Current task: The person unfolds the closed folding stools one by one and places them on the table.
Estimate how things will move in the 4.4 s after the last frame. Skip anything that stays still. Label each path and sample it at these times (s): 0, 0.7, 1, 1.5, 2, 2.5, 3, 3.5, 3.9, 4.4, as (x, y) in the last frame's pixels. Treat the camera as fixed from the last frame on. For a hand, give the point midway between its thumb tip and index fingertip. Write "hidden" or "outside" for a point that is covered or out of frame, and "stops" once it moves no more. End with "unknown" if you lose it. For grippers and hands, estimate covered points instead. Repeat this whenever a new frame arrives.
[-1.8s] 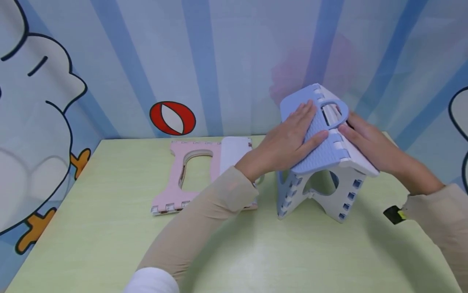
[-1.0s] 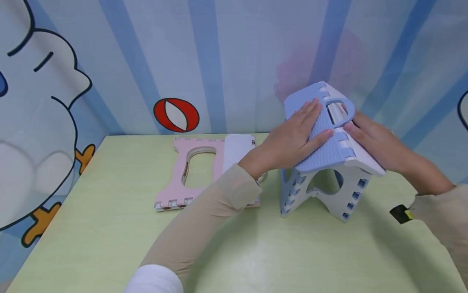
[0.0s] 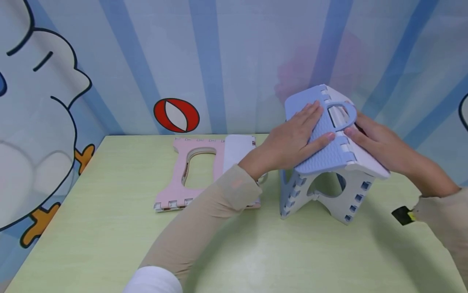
right hand: (336, 120) (336, 119) (336, 120) (337, 120) (337, 121) (336, 123) (335, 125) (336, 126) (337, 126) (345, 134)

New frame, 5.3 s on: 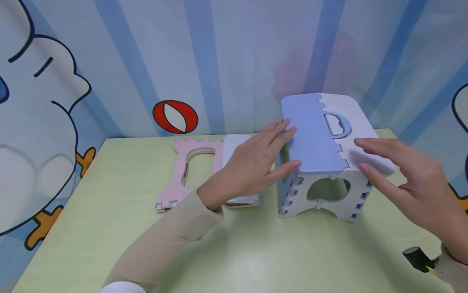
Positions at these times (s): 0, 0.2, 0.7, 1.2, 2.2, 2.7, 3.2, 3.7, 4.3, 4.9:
left hand: (291, 147) (279, 148) (249, 156) (225, 165) (196, 185) (195, 190) (192, 196) (189, 197) (187, 196) (185, 196)
right hand: (346, 155) (341, 166) (290, 201) (255, 202) (250, 170) (257, 160) (260, 163) (261, 163) (260, 161) (258, 153)

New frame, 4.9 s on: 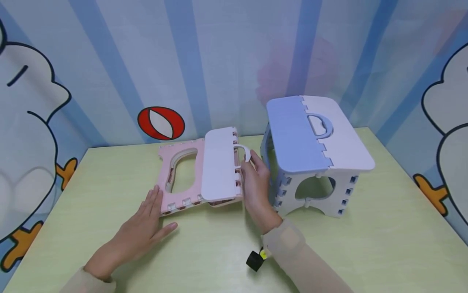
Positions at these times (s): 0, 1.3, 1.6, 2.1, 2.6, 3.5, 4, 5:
pink and white folding stool: (200, 170) (189, 160) (187, 159) (184, 157) (181, 154) (173, 153) (166, 152) (162, 152)
right hand: (246, 155) (223, 131) (220, 129) (216, 127) (207, 123) (187, 118) (175, 116) (164, 115)

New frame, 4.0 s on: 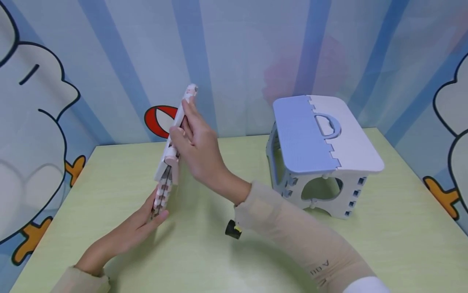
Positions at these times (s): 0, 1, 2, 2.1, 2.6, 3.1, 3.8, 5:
pink and white folding stool: (173, 151) (168, 150) (164, 149) (163, 148) (160, 149) (156, 149) (150, 149) (146, 149)
right hand: (181, 115) (171, 114) (161, 114) (159, 113) (153, 112) (147, 112) (135, 113) (123, 116)

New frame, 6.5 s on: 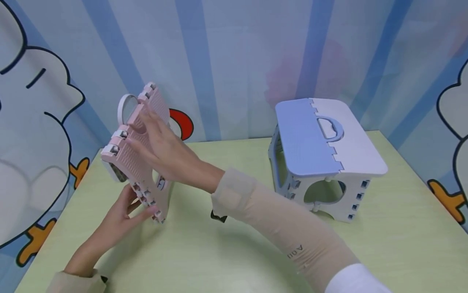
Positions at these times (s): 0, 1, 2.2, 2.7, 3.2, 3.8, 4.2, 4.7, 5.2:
right hand: (141, 124) (156, 139) (155, 169) (154, 189) (154, 190) (154, 192) (156, 191) (161, 191) (165, 190)

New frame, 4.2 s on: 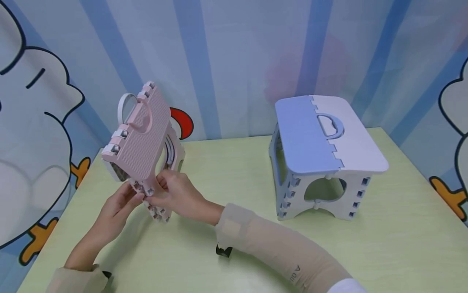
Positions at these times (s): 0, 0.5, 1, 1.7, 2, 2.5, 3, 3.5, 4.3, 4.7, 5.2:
pink and white folding stool: (146, 151) (149, 151) (152, 151) (155, 151) (155, 151) (158, 151) (160, 151) (162, 152) (165, 152) stops
right hand: (157, 190) (161, 189) (166, 189) (170, 189) (171, 188) (175, 188) (178, 188) (181, 188) (186, 187) (189, 187) (191, 187)

